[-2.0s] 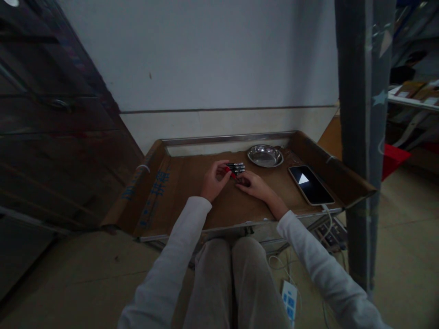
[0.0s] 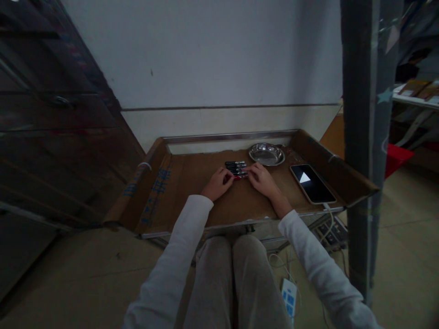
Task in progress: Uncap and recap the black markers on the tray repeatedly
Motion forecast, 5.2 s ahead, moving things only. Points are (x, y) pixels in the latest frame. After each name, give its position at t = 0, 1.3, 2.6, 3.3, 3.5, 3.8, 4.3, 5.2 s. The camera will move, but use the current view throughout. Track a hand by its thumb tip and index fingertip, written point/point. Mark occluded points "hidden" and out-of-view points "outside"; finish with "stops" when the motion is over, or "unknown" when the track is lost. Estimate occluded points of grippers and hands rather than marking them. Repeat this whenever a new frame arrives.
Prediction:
left hand: (233, 179)/(234, 178) (233, 182)/(232, 183) (214, 176)/(211, 167) (232, 184)/(233, 183) (232, 184)/(232, 184) (234, 185)/(232, 185) (233, 172)/(233, 171) (234, 172)/(234, 172)
right hand: (249, 174)/(243, 171) (245, 179)/(244, 180) (254, 176)/(251, 170) (248, 182)/(243, 181) (247, 183)/(243, 181) (246, 183)/(246, 181) (246, 171)/(244, 169) (244, 174)/(242, 172)

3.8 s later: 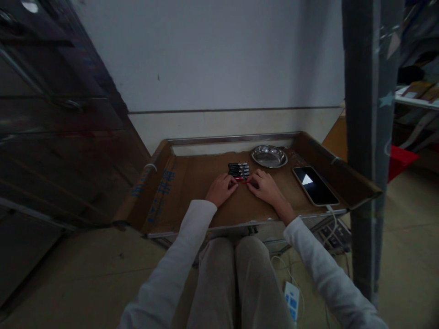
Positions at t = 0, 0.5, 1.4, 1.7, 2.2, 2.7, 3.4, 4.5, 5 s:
red marker: (240, 181) (239, 179) (239, 179) (239, 179) (240, 179) (240, 176) (232, 174) (211, 172) (211, 172)
left hand: (237, 186)/(236, 186) (237, 173)/(236, 172) (237, 174)/(238, 173) (240, 176)/(238, 174) (243, 183)/(242, 178) (241, 179)/(242, 174) (238, 175)/(238, 171) (235, 181)/(235, 179) (235, 180)/(236, 180)
right hand: (249, 184)/(249, 182) (249, 172)/(247, 170) (247, 175)/(245, 173) (245, 178)/(242, 175) (255, 172)/(251, 168) (256, 173)/(252, 170) (249, 181)/(242, 162) (249, 181)/(249, 178) (248, 180)/(248, 179)

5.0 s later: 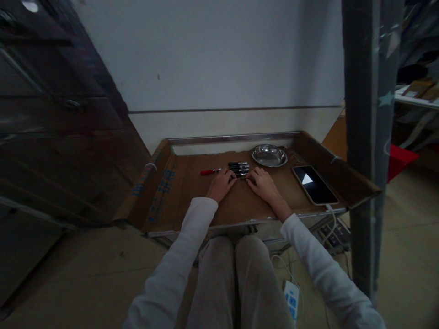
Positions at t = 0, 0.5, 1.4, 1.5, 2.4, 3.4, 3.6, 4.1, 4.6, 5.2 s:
black marker: (240, 177) (240, 177) (236, 175) (234, 175) (214, 173) (210, 173) stops
left hand: (235, 180)/(235, 179) (240, 182)/(239, 181) (239, 178)/(241, 174) (237, 175)/(239, 171) (218, 174)/(220, 172) (236, 178)/(237, 177) (238, 178)/(238, 178) (240, 179)/(242, 171) (241, 180)/(242, 177) (240, 177)/(242, 172)
right hand: (248, 180)/(248, 179) (244, 182)/(243, 181) (246, 180)/(241, 167) (244, 183)/(242, 162) (253, 178)/(247, 165) (248, 178)/(247, 177) (247, 178)/(246, 177) (247, 177)/(246, 175) (254, 174)/(252, 172) (251, 175)/(248, 172)

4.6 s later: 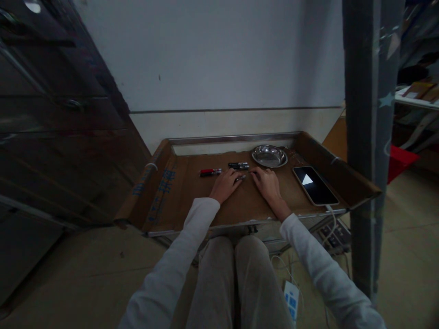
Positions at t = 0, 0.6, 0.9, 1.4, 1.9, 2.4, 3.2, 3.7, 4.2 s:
black marker: (238, 179) (238, 176) (230, 169) (216, 174) stops
left hand: (242, 180)/(242, 177) (240, 177)/(242, 172) (232, 170)/(233, 165) (218, 176)/(219, 173) (221, 177)/(221, 174) (221, 177)/(221, 173) (236, 173)/(234, 170) (239, 172)/(238, 171) (238, 173)/(242, 163)
right hand: (254, 174)/(252, 173) (252, 176)/(248, 173) (247, 181)/(244, 161) (250, 172)/(243, 170) stops

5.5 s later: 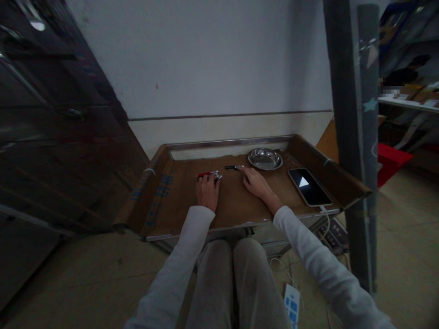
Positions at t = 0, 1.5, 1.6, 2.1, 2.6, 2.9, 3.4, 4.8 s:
left hand: (218, 182)/(217, 179) (217, 170)/(217, 167) (215, 171)/(215, 167) (216, 180)/(217, 178) (225, 178)/(227, 174) (229, 172)/(230, 171) (230, 171)/(230, 170) (241, 172)/(243, 167)

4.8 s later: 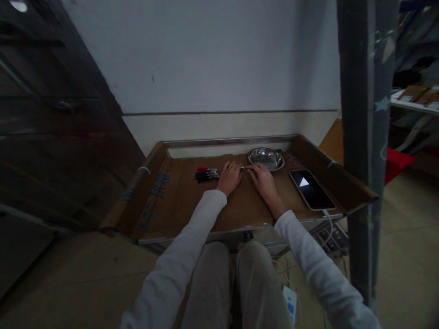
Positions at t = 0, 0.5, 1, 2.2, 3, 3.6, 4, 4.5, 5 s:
black marker: (241, 167) (235, 175) (232, 174) (208, 182) (206, 183) (206, 183) (206, 183) (209, 181) (231, 184)
left hand: (241, 173)/(243, 167) (238, 177)/(239, 173) (236, 176)/(238, 172) (218, 182)/(218, 180) (223, 188)/(225, 189) (223, 188)/(225, 189) (222, 187)/(225, 188) (218, 187)/(219, 182) (233, 187)/(232, 181)
right hand: (250, 171)/(246, 168) (247, 175)/(243, 172) (246, 177)/(241, 172) (245, 184)/(241, 174) (248, 186)/(242, 179) (248, 186)/(242, 180) (248, 186)/(241, 180) (246, 187)/(240, 180) (237, 190)/(232, 183)

